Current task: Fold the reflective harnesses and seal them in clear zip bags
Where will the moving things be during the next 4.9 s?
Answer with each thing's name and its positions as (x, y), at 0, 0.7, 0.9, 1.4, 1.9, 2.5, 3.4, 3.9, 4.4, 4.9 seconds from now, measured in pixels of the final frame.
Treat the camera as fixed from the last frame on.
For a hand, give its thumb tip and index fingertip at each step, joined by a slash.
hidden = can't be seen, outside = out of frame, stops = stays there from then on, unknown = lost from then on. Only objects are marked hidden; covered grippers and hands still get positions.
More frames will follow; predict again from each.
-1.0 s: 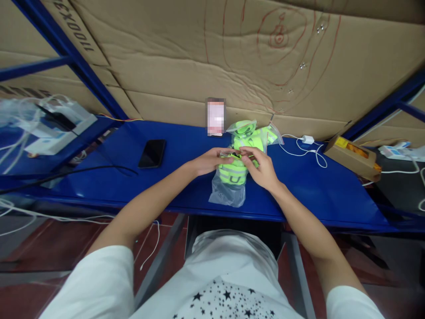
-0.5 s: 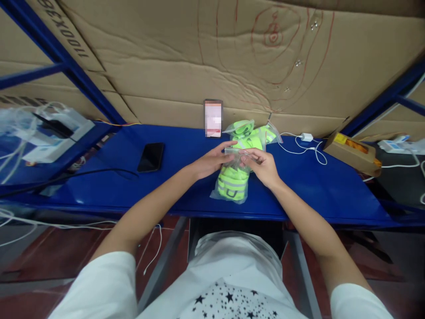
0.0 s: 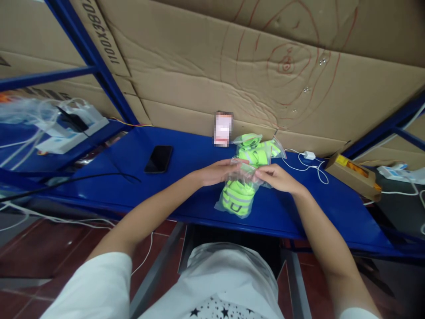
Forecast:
clear zip bag with folded neon harness: (238, 192) (234, 181) (234, 181) (234, 182) (234, 183) (237, 186) (238, 194) (237, 195) (236, 199) (237, 199)
left hand: (243, 165)/(250, 164) (237, 151)/(239, 159) (237, 151)/(240, 158) (237, 151)/(239, 157) (240, 155)/(239, 156) (247, 173)/(246, 160) (250, 185)/(255, 162) (246, 169)/(247, 171) (248, 172)/(244, 174) (247, 173)/(244, 177)
right hand: (256, 172)/(254, 182) (261, 169)/(257, 166) (258, 169)/(257, 170) (257, 171)/(258, 171) (258, 170)/(261, 171) (257, 171)/(259, 172) (253, 172)/(255, 175) (251, 174)/(251, 174) (249, 175)/(250, 179) (247, 177)/(249, 178)

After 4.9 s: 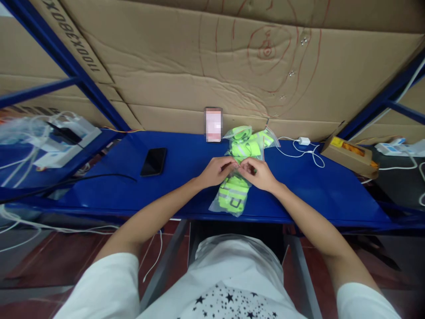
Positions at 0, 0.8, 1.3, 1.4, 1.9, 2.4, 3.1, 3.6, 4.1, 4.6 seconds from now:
clear zip bag with folded neon harness: (232, 192) (286, 174) (286, 168) (289, 166) stops
clear zip bag with rolled neon harness: (247, 168) (247, 168) (247, 168) (247, 168) (248, 170) (245, 172) (210, 183) (232, 180) (250, 164) (230, 166)
left hand: (238, 165)/(237, 170) (233, 160)/(233, 157) (240, 178)/(242, 162) (239, 177)/(242, 163) (238, 180)/(236, 168) (239, 183)/(236, 173) (230, 196)/(228, 183) (239, 205)/(231, 205) (234, 166)/(227, 167) (228, 164)/(220, 164)
right hand: (239, 169)/(242, 171) (294, 150)/(294, 151) (277, 145)/(277, 146) (268, 149)/(267, 153) (259, 162)/(260, 167) (254, 164)/(262, 171) (245, 183)/(248, 185) (237, 197)/(237, 201) (270, 179)/(264, 180) (260, 174)/(255, 173)

